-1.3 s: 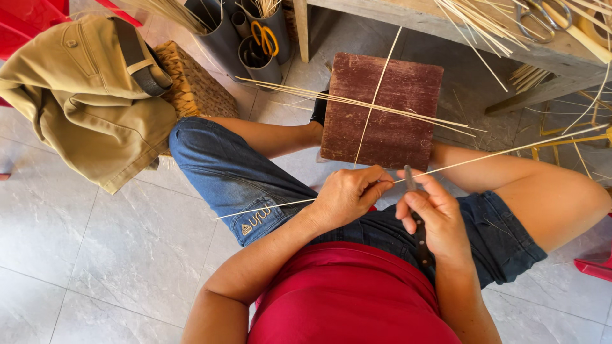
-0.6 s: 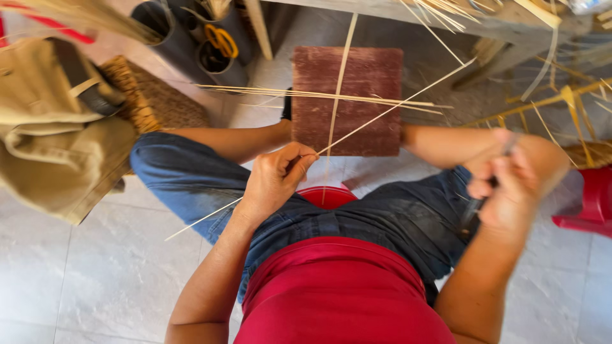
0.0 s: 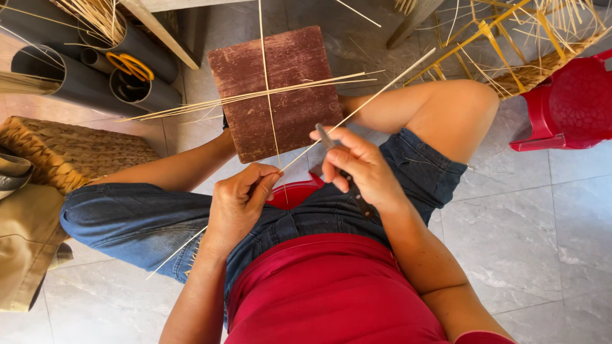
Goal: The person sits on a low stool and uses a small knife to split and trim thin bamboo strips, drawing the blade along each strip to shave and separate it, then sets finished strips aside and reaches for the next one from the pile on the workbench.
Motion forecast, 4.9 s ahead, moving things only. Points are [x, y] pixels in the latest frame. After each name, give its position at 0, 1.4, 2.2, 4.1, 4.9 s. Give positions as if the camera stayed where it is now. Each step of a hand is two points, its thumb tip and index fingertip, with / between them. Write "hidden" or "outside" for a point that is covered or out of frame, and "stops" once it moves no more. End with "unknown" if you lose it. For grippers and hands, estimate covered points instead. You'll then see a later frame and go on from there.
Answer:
small knife with dark handle: [345, 173] [373, 163] [355, 167] [472, 18] [467, 14]
thin bamboo strip: [289, 165] [292, 161] [309, 153] hidden hidden
right hand: [331, 152]/[315, 135] [367, 137]/[352, 115] [344, 142]/[327, 124] [460, 15]/[457, 18] [457, 16]/[450, 18]

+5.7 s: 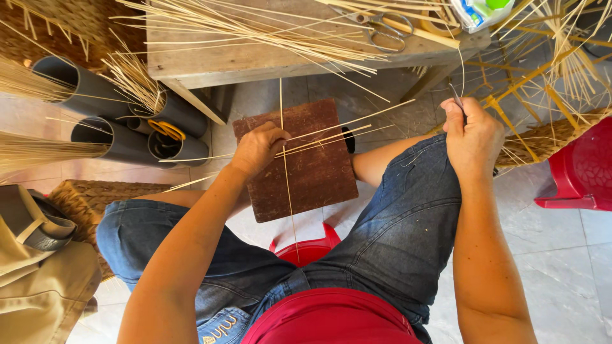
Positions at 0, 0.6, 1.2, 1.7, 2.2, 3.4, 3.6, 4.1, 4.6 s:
small knife with dark handle: [459, 105] [437, 87] [366, 82] [398, 80] [466, 73] [427, 89] [377, 103] [437, 81] [339, 126]
thin bamboo strip: [289, 140] [297, 70] [335, 61] [338, 70] [300, 83] [385, 67] [405, 52] [384, 53] [369, 70]
left hand: [286, 140]/[288, 134] [295, 77]/[294, 70] [313, 79]/[311, 74] [307, 88]/[307, 83] [290, 90]/[295, 88] [233, 84]/[232, 74] [280, 89]/[280, 75] [284, 100]/[295, 103] [306, 110]/[313, 104]
right hand: [451, 103]/[448, 104] [433, 87]/[430, 64] [351, 60]/[342, 46] [394, 56]/[385, 43] [485, 37]/[478, 23] [440, 58]/[435, 45] [386, 76]/[376, 61] [446, 58]/[446, 33] [330, 111]/[320, 98]

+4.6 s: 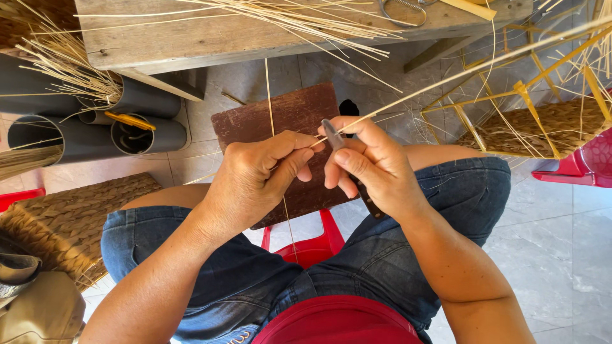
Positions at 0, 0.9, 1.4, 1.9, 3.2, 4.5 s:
small knife with dark handle: [351, 169] [370, 158] [366, 165] [364, 170] [358, 168] [387, 153]
thin bamboo strip: [397, 102] [389, 107] [371, 116] [406, 106] [337, 114] [358, 116]
left hand: [309, 155]/[318, 144] [324, 157]/[325, 141] [320, 153]/[328, 150] [322, 155]/[330, 144] [314, 144]/[317, 133] [325, 155]/[326, 143]
right hand: [340, 151]/[325, 127] [363, 140]/[348, 119] [356, 146]/[338, 127] [356, 150]/[338, 129] [350, 150]/[348, 103] [384, 129]/[385, 94]

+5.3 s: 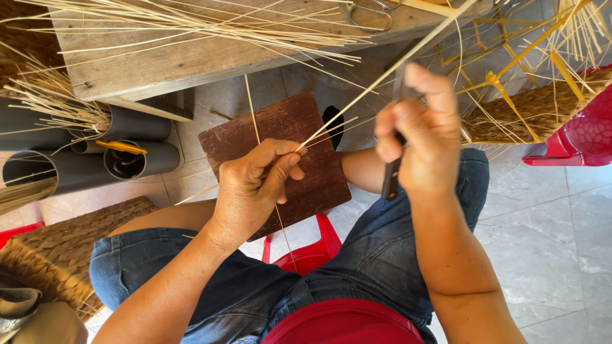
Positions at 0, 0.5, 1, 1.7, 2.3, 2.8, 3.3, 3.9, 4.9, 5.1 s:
small knife with dark handle: [396, 134] [495, 102] [381, 139] [354, 151] [348, 163] [514, 109] [366, 157] [345, 164] [387, 143] [415, 132]
thin bamboo strip: [335, 118] [284, 99] [370, 105] [318, 114] [308, 110] [270, 121] [309, 131] [310, 141] [282, 157] [271, 162]
left hand: [297, 158]/[300, 151] [260, 125]/[263, 116] [283, 160]/[285, 145] [286, 147]/[294, 139] [271, 139]/[282, 138] [256, 139]/[264, 137] [283, 148]/[294, 144] [293, 156]/[300, 147] [273, 166]/[280, 156] [267, 167]/[275, 158]
right hand: [405, 108]/[414, 80] [538, 70]/[558, 42] [377, 111]/[365, 87] [351, 133]/[373, 81] [345, 152]/[336, 125] [549, 77]/[578, 53] [362, 133]/[354, 93] [333, 144]/[318, 126] [387, 115]/[376, 99] [420, 102]/[410, 85]

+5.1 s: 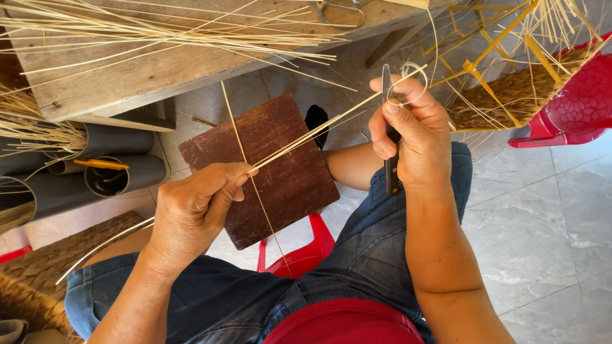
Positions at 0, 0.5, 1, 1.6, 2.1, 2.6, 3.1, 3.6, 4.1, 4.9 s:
small knife with dark handle: [390, 131] [392, 134] [315, 175] [346, 155] [338, 163] [389, 132] [365, 148] [423, 119] [346, 161] [348, 153]
thin bamboo strip: [247, 173] [225, 158] [262, 162] [257, 167] [250, 169] [237, 177] [234, 172] [215, 165] outside [311, 114]
left hand: [243, 179]/[251, 169] [225, 161]/[230, 155] [267, 165]/[269, 154] [260, 171]/[262, 162] [259, 173]/[262, 164] [246, 177]/[248, 169] [244, 170]/[246, 163] [228, 161]/[230, 155] [10, 145]/[5, 146] [219, 159]/[211, 137]
right hand: [392, 101]/[381, 84] [397, 103]/[388, 70] [298, 157]/[285, 136] [337, 129]/[320, 115] [328, 138]/[311, 121] [398, 99]/[386, 83] [363, 121]/[350, 91] [433, 80]/[425, 55] [335, 135]/[315, 120] [350, 126]/[334, 97]

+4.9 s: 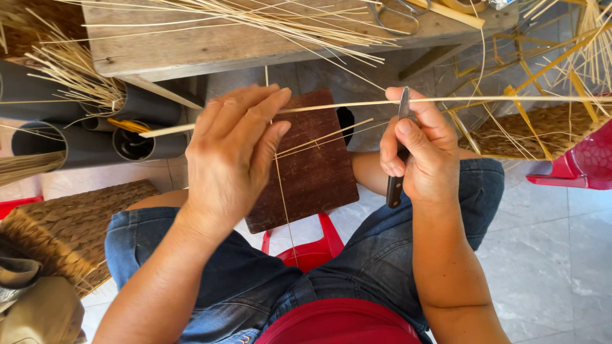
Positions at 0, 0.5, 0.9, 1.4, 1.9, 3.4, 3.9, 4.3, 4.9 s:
small knife with dark handle: [399, 148] [357, 170] [366, 170] [393, 155] [450, 134] [348, 177] [353, 174] [366, 167] [466, 133]
thin bamboo strip: [378, 102] [399, 117] [393, 122] [375, 130] [393, 126] [340, 142] [357, 136] [350, 137] [398, 115]
left hand: [285, 129]/[285, 106] [319, 154]/[319, 149] [317, 162]/[318, 160] [315, 166]/[316, 163] [299, 168]/[301, 166] [309, 160]/[314, 156] [311, 164]/[316, 156] [305, 166]/[310, 159] [254, 166]/[259, 158]
right hand: [407, 122]/[394, 93] [348, 151]/[338, 130] [358, 149]/[343, 138] [394, 130]/[377, 124] [464, 106]/[448, 100] [341, 159]/[326, 141] [347, 155]/[333, 138] [360, 142]/[343, 131] [487, 102]/[481, 86]

